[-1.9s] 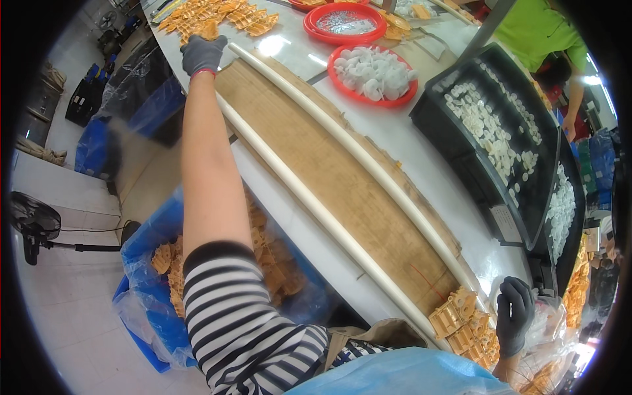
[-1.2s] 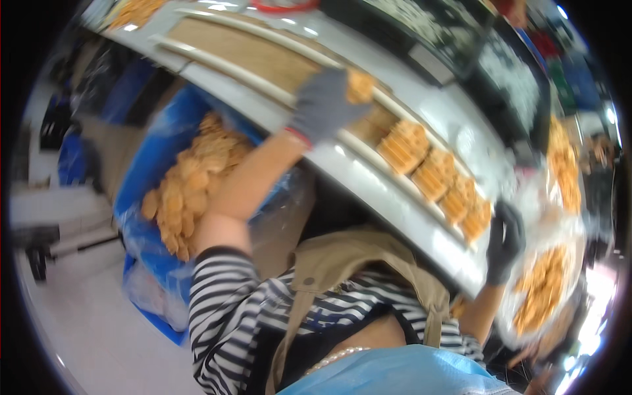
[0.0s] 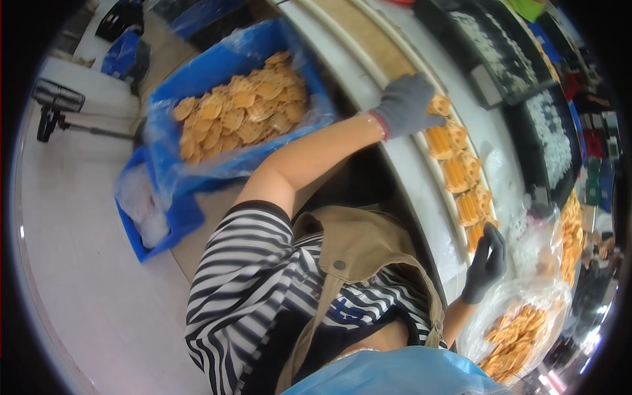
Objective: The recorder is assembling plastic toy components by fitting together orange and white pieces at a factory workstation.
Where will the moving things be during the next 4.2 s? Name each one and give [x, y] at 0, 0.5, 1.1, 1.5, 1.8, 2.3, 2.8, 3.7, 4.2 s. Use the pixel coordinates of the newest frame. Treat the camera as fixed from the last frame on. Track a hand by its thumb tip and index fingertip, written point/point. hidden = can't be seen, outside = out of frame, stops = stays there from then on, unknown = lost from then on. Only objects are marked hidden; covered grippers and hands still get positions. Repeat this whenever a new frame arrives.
orange plastic gearbox housing: hidden hidden hidden hidden hidden [261, 82] [301, 25] [380, 48] [377, 45]
orange plastic gearbox housing: hidden hidden hidden hidden hidden [285, 90] [342, 51] [400, 74] [406, 76]
left hand: [436, 118]/[421, 96] [267, 83]/[258, 72] [269, 97]/[262, 79] [270, 96]/[267, 82] [268, 93]/[263, 80] [258, 90]/[254, 80] [290, 23]/[299, 9] [377, 46]/[385, 32] [295, 50]/[295, 38]
right hand: [483, 236]/[486, 227] [302, 129]/[299, 119] [295, 111]/[296, 109] [290, 93]/[289, 96] [288, 94]/[287, 100] [283, 96]/[285, 98] [333, 70]/[336, 67] [402, 95]/[400, 93] [355, 110]/[346, 106]

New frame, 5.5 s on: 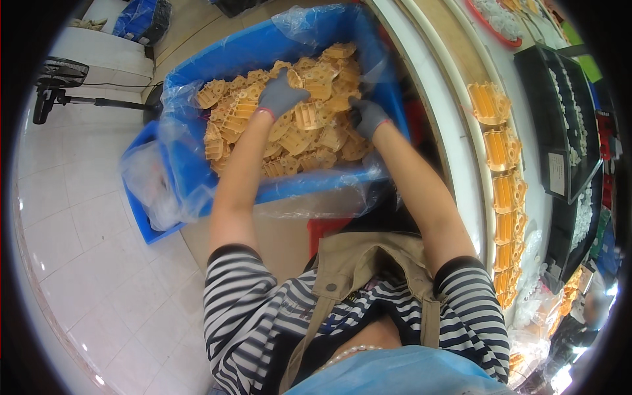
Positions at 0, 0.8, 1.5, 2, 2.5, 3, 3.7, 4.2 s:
orange plastic gearbox housing: [293, 79] outside [460, 27] [463, 28] [457, 31] [470, 60] [457, 57] [486, 76]
orange plastic housing with red wire: [342, 99] [469, 58] [474, 117] [472, 132] [474, 159] [479, 187] [487, 229] [500, 251]
left hand: [306, 95]/[284, 68] [446, 13]/outside [455, 42]/[460, 2] [462, 46]/[466, 1] [456, 51]/[455, 2] [485, 72]/[472, 24] [455, 49]/[466, 15] [528, 181]/[526, 174]
right hand: [348, 96]/[349, 101] [483, 70]/[480, 72] [491, 139]/[489, 130] [489, 154]/[484, 144] [488, 181]/[485, 168] [491, 211]/[485, 193] [495, 251]/[492, 232] [497, 274]/[496, 257]

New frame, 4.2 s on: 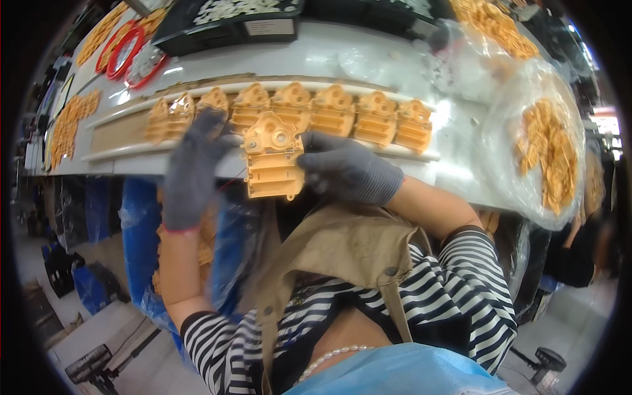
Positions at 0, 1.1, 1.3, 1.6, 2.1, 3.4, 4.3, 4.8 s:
orange plastic housing with red wire: [273, 156] [405, 144] [407, 147] [409, 149] [403, 137] [401, 149] [405, 149] [408, 152]
left hand: [190, 130]/[209, 110] [406, 159]/[409, 145] [407, 157]/[413, 146] [408, 160]/[413, 147] [413, 164]/[409, 137] [407, 168]/[396, 137] [413, 177]/[400, 139] [409, 176]/[399, 137]
right hand: [302, 162]/[291, 156] [449, 114]/[448, 112] [447, 115]/[447, 115] [453, 112]/[453, 107] [434, 131]/[438, 123] [424, 134]/[428, 132] [427, 137]/[439, 124] [430, 138]/[435, 119]

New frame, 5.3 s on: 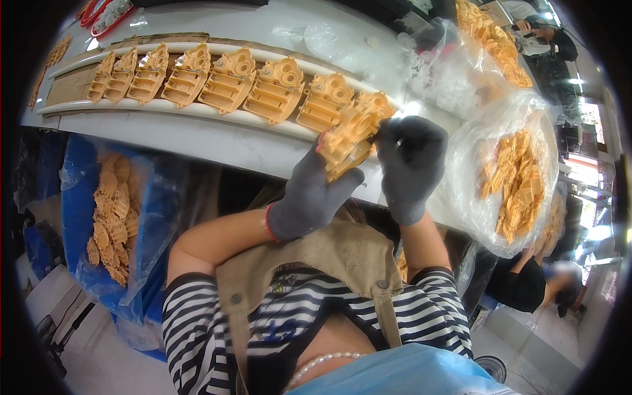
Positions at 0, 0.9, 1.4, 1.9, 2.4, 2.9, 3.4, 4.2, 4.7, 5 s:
orange plastic housing with red wire: [348, 141] [361, 147] [346, 140] [348, 144] [349, 144] [347, 138] [369, 142] [420, 161] [160, 74] [64, 79]
left hand: [356, 179]/[354, 137] [356, 166]/[353, 125] [356, 177]/[355, 135] [358, 179]/[353, 138] [357, 177]/[346, 130] [354, 178]/[360, 140] [367, 160]/[382, 137] [394, 176]/[391, 150] [159, 91]/[180, 73] [64, 78]/[75, 69]
right hand: [379, 133]/[401, 123] [390, 133]/[402, 111] [376, 132]/[395, 120] [379, 133]/[406, 121] [385, 130]/[409, 117] [381, 130]/[392, 110] [398, 129]/[401, 117] [434, 143]/[426, 130] [366, 95]/[355, 72] [390, 94]/[382, 77]

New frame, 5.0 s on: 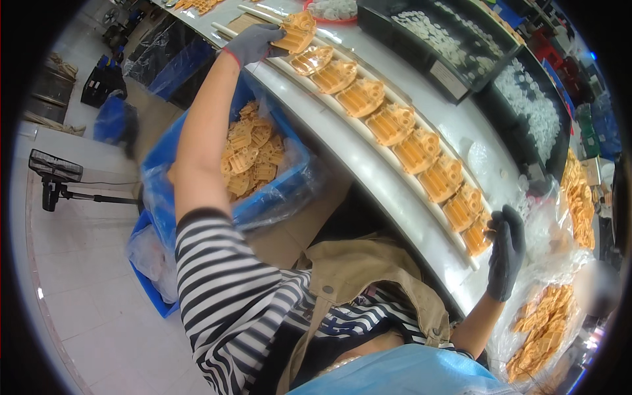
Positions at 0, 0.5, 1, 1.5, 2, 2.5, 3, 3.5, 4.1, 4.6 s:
orange plastic housing with red wire: [296, 33] [295, 46] stops
left hand: [284, 28]/[292, 30] [290, 44]/[287, 45] [245, 47]/[239, 42] [263, 116]/[261, 113] [337, 113]/[337, 99] [413, 134]/[417, 122] [387, 148]/[393, 138] [507, 183]/[514, 186] [538, 239]/[541, 237] [526, 231]/[526, 222]
right hand: [503, 221]/[503, 207] [501, 217]/[500, 203] [503, 206]/[501, 192] [495, 210]/[491, 201] [536, 289]/[521, 281] [548, 320]/[547, 309] [519, 190]/[519, 181] [562, 247]/[563, 239] [567, 256]/[566, 257] [569, 254]/[572, 247]

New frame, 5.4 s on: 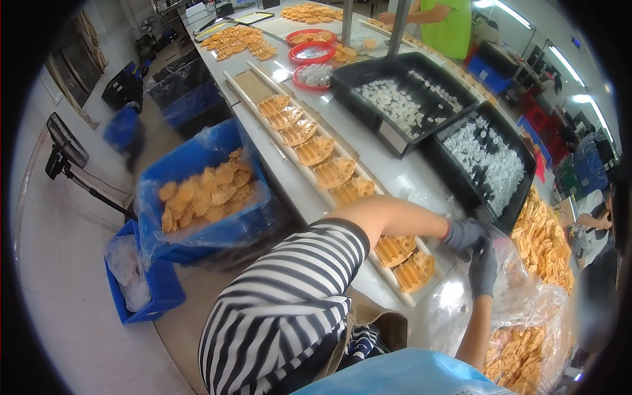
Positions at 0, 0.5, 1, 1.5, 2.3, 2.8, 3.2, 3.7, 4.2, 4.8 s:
handful of white plastic gears: [478, 244] [465, 227] [452, 221] [431, 203] [431, 203] [424, 205] stops
left hand: [467, 260]/[479, 250] [458, 233]/[465, 228] [456, 217]/[472, 204] [410, 209]/[445, 187] [420, 206]/[442, 174] [398, 174]/[407, 150] [412, 178]/[414, 162] [402, 163]/[398, 151] [390, 159]/[394, 145] [389, 159]/[394, 147]
right hand: [477, 249]/[484, 238] [456, 252]/[469, 233] [452, 241]/[453, 226] [442, 218]/[444, 213] [439, 212]/[439, 203] [453, 214]/[450, 209] [443, 205]/[441, 207] [440, 190]/[441, 189] [433, 195]/[429, 194] [420, 193]/[420, 190]

